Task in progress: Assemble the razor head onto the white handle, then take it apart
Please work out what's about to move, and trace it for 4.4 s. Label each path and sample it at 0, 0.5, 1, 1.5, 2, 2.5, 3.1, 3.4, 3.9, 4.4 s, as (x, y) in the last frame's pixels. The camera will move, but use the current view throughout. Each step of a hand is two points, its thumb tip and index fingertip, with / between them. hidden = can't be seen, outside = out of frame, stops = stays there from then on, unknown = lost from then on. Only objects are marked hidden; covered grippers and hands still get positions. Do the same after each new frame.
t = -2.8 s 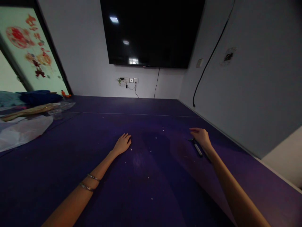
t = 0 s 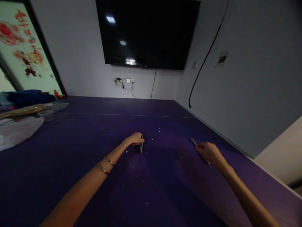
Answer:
long white toothbrush-like handle: (198, 148) (198, 148) (197, 147) (169, 144) (152, 143) (152, 143) (152, 146) stops
left hand: (143, 141)/(140, 145) (145, 142)/(140, 146) (144, 145)/(141, 148) (146, 144)/(143, 147) (146, 145)/(143, 147) (145, 145)/(143, 147) (145, 141)/(141, 144) (134, 135)/(133, 137) (131, 136)/(131, 137) (131, 136)/(131, 138)
right hand: (197, 147)/(195, 149) (204, 154)/(207, 158) (201, 155)/(204, 159) (169, 152)/(172, 157) (152, 148)/(155, 150) (151, 149)/(154, 151) (155, 144)/(159, 147) (183, 140)/(182, 137) (205, 151)/(201, 143) (202, 147)/(200, 141)

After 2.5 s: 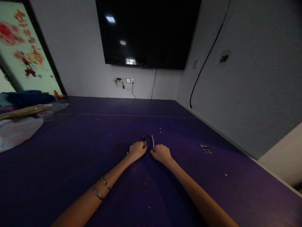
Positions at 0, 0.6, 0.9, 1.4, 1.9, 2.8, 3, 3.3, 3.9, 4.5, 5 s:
clear pack of razor cartridges: (206, 149) (206, 149) (207, 149) (208, 149) (204, 146) (161, 143) stops
left hand: (147, 146)/(144, 148) (146, 142)/(143, 145) (135, 135)/(134, 138) (132, 137)/(131, 138) (132, 137)/(132, 138) (132, 139)/(133, 140) (132, 139)/(132, 140) (132, 139)/(132, 140) (128, 137)/(128, 134) stops
right hand: (152, 150)/(156, 152) (157, 145)/(161, 148) (185, 141)/(184, 138) (207, 152)/(203, 144) (204, 148)/(202, 142) (162, 147)/(158, 138) (162, 147)/(159, 139) (162, 146)/(159, 138) (177, 142)/(175, 139) stops

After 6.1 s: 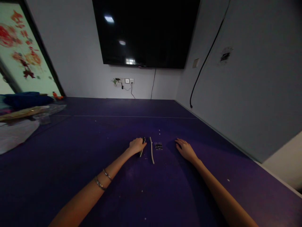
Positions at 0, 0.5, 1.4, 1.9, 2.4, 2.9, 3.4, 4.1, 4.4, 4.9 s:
silver and black razor handle: (143, 149) (130, 142) (130, 145) (133, 138) (142, 138) (142, 143) (145, 143) (144, 139) (147, 141) (148, 143)
long white toothbrush-like handle: (151, 151) (151, 151) (151, 151) (151, 151) (151, 151) (151, 151) (152, 145) (163, 137) (161, 138) (161, 141)
small black razor head: (144, 139) (136, 135) (136, 140) hidden hidden hidden hidden hidden hidden hidden
left hand: (146, 143)/(143, 146) (133, 136)/(136, 139) (136, 136)/(134, 144) (134, 132)/(138, 136) (144, 136)/(144, 136) (145, 141)/(142, 141) (148, 143)/(145, 142) (148, 142)/(145, 142) (150, 145)/(147, 145) (151, 146)/(150, 146)
right hand: (177, 145)/(174, 141) (177, 145)/(175, 141) (177, 145)/(175, 141) (177, 145)/(175, 141) (177, 145)/(175, 141) (166, 145)/(166, 147) (151, 151)/(154, 154) (170, 139)/(165, 137) (169, 140)/(165, 137) (169, 142)/(164, 139)

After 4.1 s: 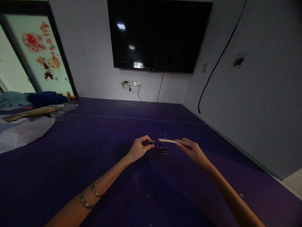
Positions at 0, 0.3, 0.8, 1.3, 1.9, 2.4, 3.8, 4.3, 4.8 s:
silver and black razor handle: (151, 143) (154, 144) (155, 147) stops
long white toothbrush-like handle: (170, 141) (168, 142) (168, 145) (167, 144) (164, 147) (167, 142) (170, 146) (168, 148) (170, 146)
left hand: (154, 146)/(152, 146) (156, 148)/(154, 148) (158, 150)/(156, 149) stops

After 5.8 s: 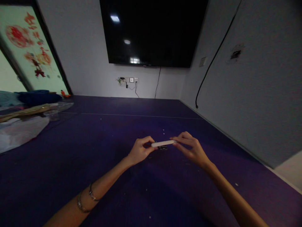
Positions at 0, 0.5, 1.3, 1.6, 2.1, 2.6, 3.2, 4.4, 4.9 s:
silver and black razor handle: (154, 145) (155, 145) (150, 140) (147, 139) (148, 136) (148, 137) (149, 139) stops
long white toothbrush-like handle: (164, 143) (167, 139) (173, 130) (168, 137) (160, 146) (158, 150) (161, 146) (161, 148) (160, 148)
left hand: (157, 148)/(155, 147) (157, 147)/(155, 147) (154, 142)/(149, 143) (152, 140)/(149, 138) (149, 138)/(151, 141) (150, 138)/(151, 142) (150, 139)/(152, 143) stops
right hand: (176, 144)/(170, 139) (177, 142)/(172, 137) (174, 137)/(171, 138) (168, 140)/(165, 137) (161, 152)/(159, 142) (160, 156)/(158, 146) (162, 156)/(161, 145) stops

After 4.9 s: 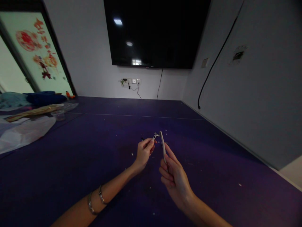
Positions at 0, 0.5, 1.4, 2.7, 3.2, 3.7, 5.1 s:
silver and black razor handle: (154, 139) (153, 137) (154, 140) (159, 147) (160, 150) (160, 150) (157, 143)
long white toothbrush-like handle: (164, 147) (163, 151) (180, 130) (174, 143) (171, 143) (169, 146) (175, 141)
left hand: (155, 139)/(156, 143) (154, 139)/(156, 143) (159, 143)/(157, 141) (161, 146)/(163, 151) (163, 147)/(164, 152) (162, 146)/(163, 152) (157, 145)/(160, 145)
right hand: (165, 157)/(163, 145) (165, 159)/(163, 148) (182, 135)/(174, 139) (179, 142)/(182, 152) (178, 142)/(181, 153) (176, 143)/(180, 154) (183, 137)/(191, 149)

